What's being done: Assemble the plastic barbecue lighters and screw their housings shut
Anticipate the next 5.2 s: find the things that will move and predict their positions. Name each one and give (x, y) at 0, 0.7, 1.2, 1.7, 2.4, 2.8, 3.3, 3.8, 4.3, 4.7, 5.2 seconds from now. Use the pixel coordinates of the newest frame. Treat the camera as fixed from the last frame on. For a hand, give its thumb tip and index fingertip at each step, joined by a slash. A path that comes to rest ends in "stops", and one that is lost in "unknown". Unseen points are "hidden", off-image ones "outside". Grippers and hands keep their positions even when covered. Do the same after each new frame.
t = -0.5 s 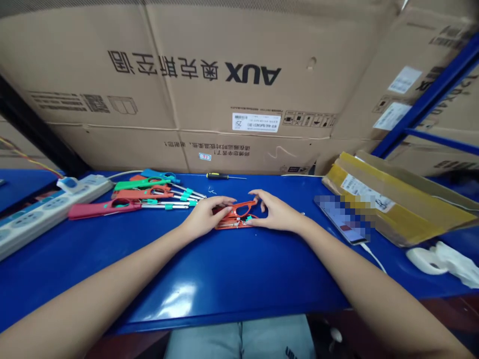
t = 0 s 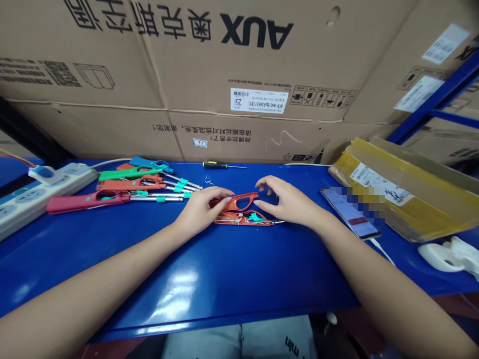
orange lighter housing cover: (235, 202) (246, 201) (243, 198) stops
orange lighter housing base shell: (241, 219) (246, 222) (247, 227) (246, 228) (248, 227) (246, 226) (247, 226) (245, 226) (245, 222) (245, 233) (243, 234)
green plastic trigger: (255, 216) (255, 216) (255, 216) (260, 223) (264, 205) stops
small black piezo igniter: hidden hidden (250, 221) (250, 221) (250, 221) (248, 219) (254, 209) stops
metal nozzle tube with hose: (278, 221) (278, 221) (278, 221) (278, 221) (278, 221) (280, 221) (281, 220) (282, 219) (281, 215) (285, 218) (281, 209)
left hand: (230, 198)/(233, 197) (243, 223)/(244, 212) (243, 236)/(246, 222) (242, 232)/(245, 226) (243, 230)/(246, 224) (243, 230)/(244, 223) (242, 230)/(244, 222) (243, 226)/(238, 225) (242, 224)/(241, 217) (240, 231)/(240, 226) (234, 215)/(234, 215)
right hand: (255, 203)/(255, 190) (264, 197)/(261, 194) (258, 197)/(254, 191) (256, 229)/(266, 225) (262, 206)/(257, 205) (251, 228)/(251, 223) (257, 209)/(254, 210) (277, 229)/(280, 225) (275, 223)/(275, 223) (285, 220)/(285, 219) (273, 201)/(271, 200)

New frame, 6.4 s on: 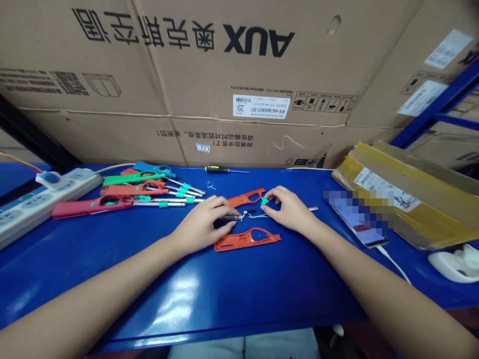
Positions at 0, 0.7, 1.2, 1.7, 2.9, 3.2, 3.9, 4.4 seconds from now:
green plastic trigger: (264, 201) (260, 204) (262, 199) (257, 205) (258, 209) (258, 210) (258, 216) (257, 216)
small black piezo igniter: (251, 212) (248, 209) (247, 207) (245, 205) (247, 218) (248, 218) stops
left hand: (234, 221)/(241, 217) (243, 213)/(244, 211) (243, 208)/(242, 208) (244, 209)/(247, 207) (241, 218)/(245, 214) stops
right hand: (264, 207)/(266, 201) (262, 207)/(257, 202) (259, 206)/(264, 196) (255, 213)/(255, 204) (259, 209)/(259, 204) (255, 219)/(252, 206) (256, 225)/(258, 217) (256, 225)/(255, 217)

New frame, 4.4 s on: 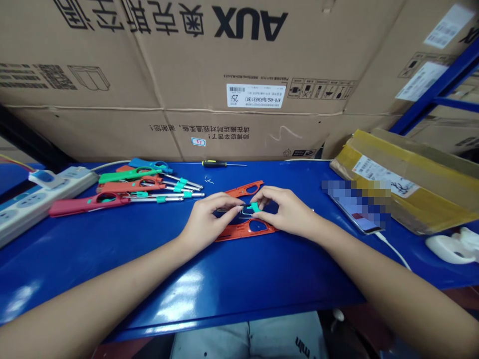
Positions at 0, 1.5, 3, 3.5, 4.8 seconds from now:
green plastic trigger: (254, 207) (250, 210) (254, 229) (254, 226) (253, 223)
small black piezo igniter: (246, 207) (243, 209) (246, 226) (245, 226) hidden
left hand: (241, 208)/(244, 206) (241, 208)/(243, 206) (244, 227)/(248, 228) (244, 241)/(248, 229) (245, 233)/(247, 227)
right hand: (255, 215)/(253, 208) (247, 218)/(247, 210) (251, 226)/(250, 227) (252, 223)/(249, 226) (261, 222)/(261, 224)

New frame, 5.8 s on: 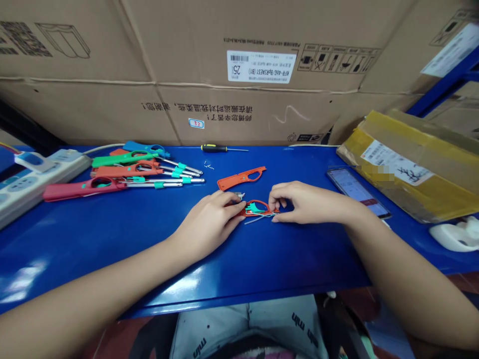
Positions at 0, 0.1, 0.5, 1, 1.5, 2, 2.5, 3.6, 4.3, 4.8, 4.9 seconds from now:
right hand: (275, 221)/(276, 215) (275, 216)/(277, 215) (278, 215)/(275, 208) (283, 210)/(284, 212) (286, 209)/(285, 215) (288, 208)/(281, 214) (286, 208)/(279, 215) (270, 206)/(275, 208) (268, 209)/(275, 206) stops

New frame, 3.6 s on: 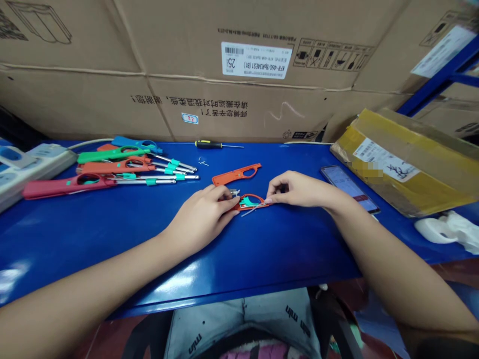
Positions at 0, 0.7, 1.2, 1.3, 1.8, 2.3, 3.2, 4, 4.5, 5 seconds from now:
metal nozzle tube with hose: (281, 201) (281, 202) (281, 202) (281, 202) (280, 201) (279, 202) (280, 199) (290, 194) (292, 193) (296, 192)
left hand: (237, 211)/(240, 203) (237, 210)/(241, 205) (237, 210)/(241, 205) (237, 210)/(240, 205) (236, 210)/(240, 203) (237, 209)/(242, 204) (243, 210)/(240, 211) (242, 208)/(243, 211) (228, 194)/(225, 191) (231, 191)/(228, 190)
right hand: (265, 203)/(270, 205) (263, 205)/(270, 202) (262, 204)/(271, 201) (263, 204)/(271, 201) (263, 203)/(275, 198) (262, 200)/(268, 198) (266, 204)/(263, 205) (247, 208)/(247, 207) (249, 210)/(248, 212) (249, 210)/(249, 211)

